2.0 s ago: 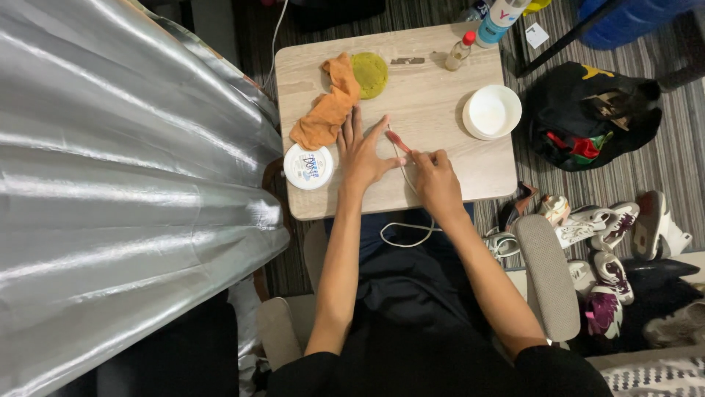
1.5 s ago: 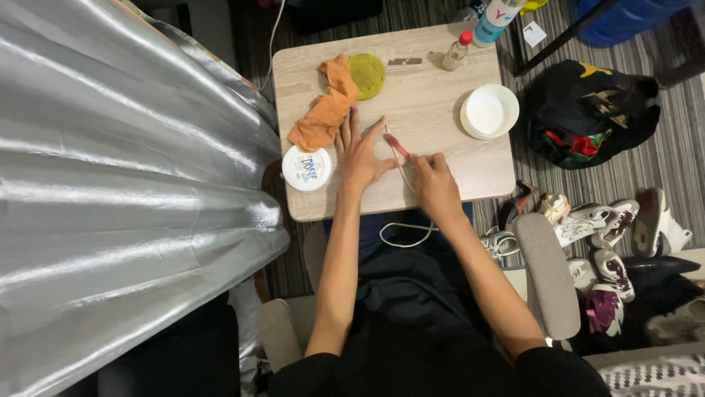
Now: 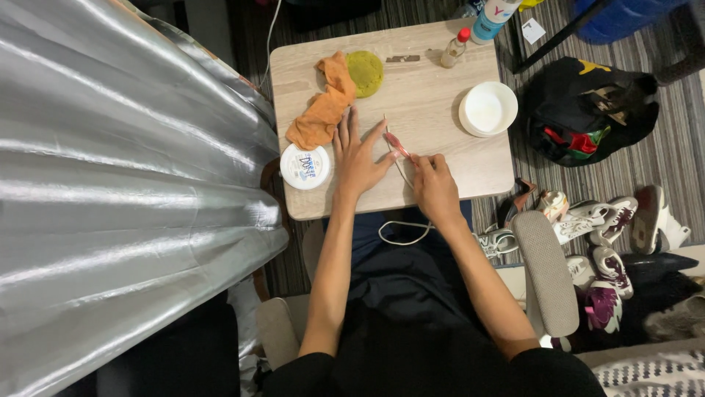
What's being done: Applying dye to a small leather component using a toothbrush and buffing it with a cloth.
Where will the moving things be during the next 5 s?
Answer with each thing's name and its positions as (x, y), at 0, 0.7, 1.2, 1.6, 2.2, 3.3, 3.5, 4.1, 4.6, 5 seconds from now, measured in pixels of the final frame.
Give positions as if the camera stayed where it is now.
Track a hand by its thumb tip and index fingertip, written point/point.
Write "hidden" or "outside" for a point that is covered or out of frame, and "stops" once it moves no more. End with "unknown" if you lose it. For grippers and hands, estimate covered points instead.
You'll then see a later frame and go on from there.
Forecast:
right hand: (418, 168)/(414, 158) (418, 168)/(414, 158) (419, 168)/(414, 159) (419, 168)/(414, 158) (420, 168)/(415, 159) (425, 173)/(421, 166) (427, 176)/(425, 171) (429, 170)/(420, 164) (426, 164)/(418, 158) (426, 154)/(417, 149)

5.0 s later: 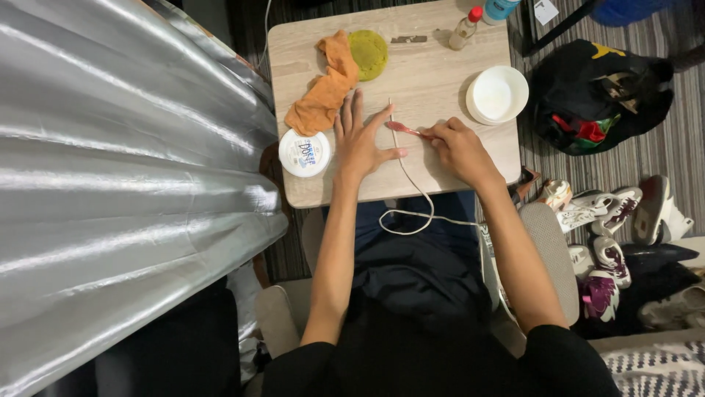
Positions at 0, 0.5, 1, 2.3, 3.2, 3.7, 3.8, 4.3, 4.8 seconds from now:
right hand: (431, 141)/(423, 136) (431, 148)/(425, 144) (432, 146)/(424, 141) (430, 135)/(423, 131) (429, 144)/(421, 135) (427, 154)/(422, 134) (428, 161)/(417, 140) (422, 156)/(408, 139) (417, 162)/(410, 147)

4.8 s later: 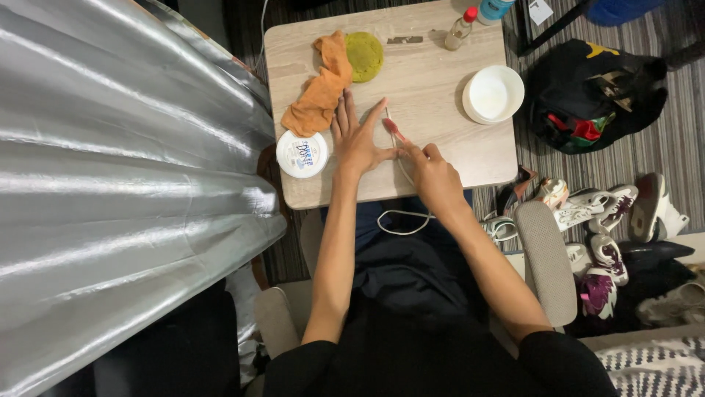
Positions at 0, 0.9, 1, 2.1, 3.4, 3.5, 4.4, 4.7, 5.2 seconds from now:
red toothbrush: (401, 138) (402, 128) (403, 131) (413, 134) (418, 142) (417, 137) (418, 147) (415, 134) (418, 147)
right hand: (415, 162)/(407, 147) (409, 146)/(407, 135) (411, 151)/(409, 142) (424, 150)/(416, 137) (427, 147)/(425, 146) (430, 143)/(428, 142) (432, 154)/(426, 152) (425, 142)/(419, 138) (430, 155)/(425, 151)

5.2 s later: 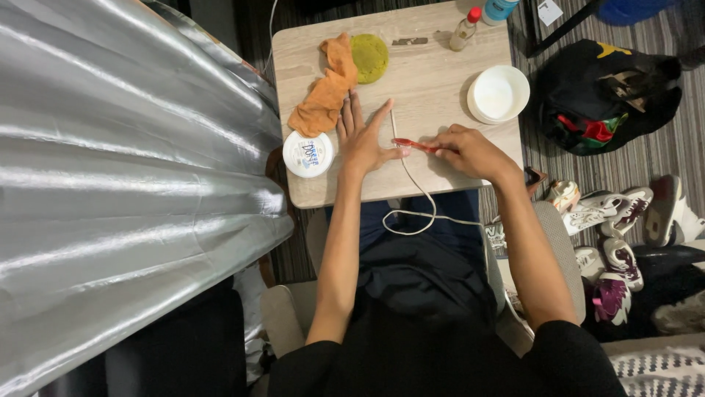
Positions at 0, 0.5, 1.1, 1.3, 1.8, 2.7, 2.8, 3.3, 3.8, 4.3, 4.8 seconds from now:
red toothbrush: (422, 147) (420, 135) (422, 140) (420, 134) (421, 137) (421, 126) (420, 124) (419, 117) stops
right hand: (434, 154)/(430, 150) (432, 146)/(420, 131) (439, 143)/(426, 141) (435, 138)/(420, 132) (437, 140)/(422, 136) (435, 130)/(422, 124) (434, 128)/(421, 122) (437, 123)/(420, 116) (434, 127)/(419, 121) (433, 121)/(418, 114) (434, 122)/(418, 115)

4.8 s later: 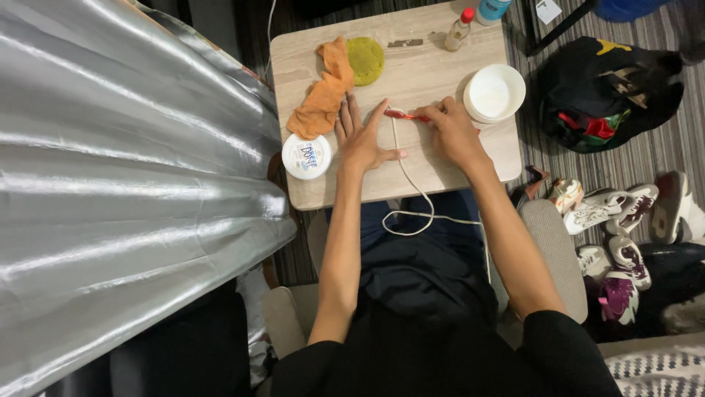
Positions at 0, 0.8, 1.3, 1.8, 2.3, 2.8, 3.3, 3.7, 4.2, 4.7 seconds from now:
red toothbrush: (414, 117) (414, 119) (419, 129) (416, 116) (417, 128) (415, 116) (421, 141) (421, 148) (420, 134) (417, 124)
right hand: (431, 122)/(415, 116) (434, 123)/(413, 118) (435, 135)/(417, 127) (431, 122)/(414, 114) (432, 135)/(415, 126) (428, 121)/(414, 114) (436, 147)/(419, 137) (436, 153)/(421, 147) (434, 136)/(418, 133) (430, 127)/(414, 122)

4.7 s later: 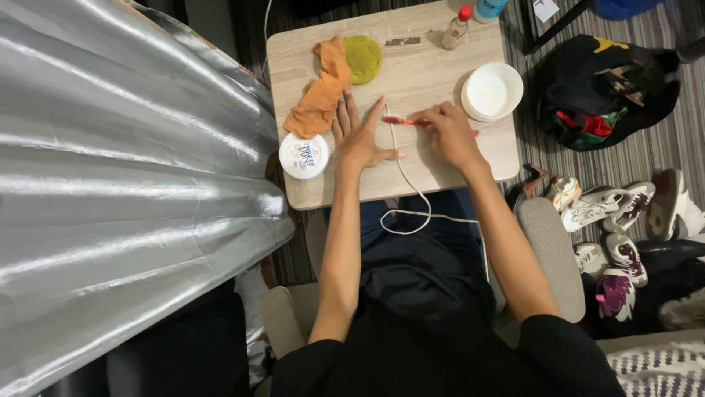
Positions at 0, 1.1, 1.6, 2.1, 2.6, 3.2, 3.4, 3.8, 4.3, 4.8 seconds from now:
red toothbrush: (415, 122) (416, 123) (420, 136) (416, 112) (420, 140) (418, 126) (418, 127) (421, 142) (416, 113) (430, 102)
right hand: (428, 126)/(412, 120) (428, 128)/(414, 122) (433, 139)/(419, 135) (427, 116)/(413, 111) (434, 144)/(419, 137) (430, 130)/(415, 125) (433, 132)/(417, 125) (436, 145)/(420, 140) (429, 116)/(413, 110) (443, 123)/(437, 104)

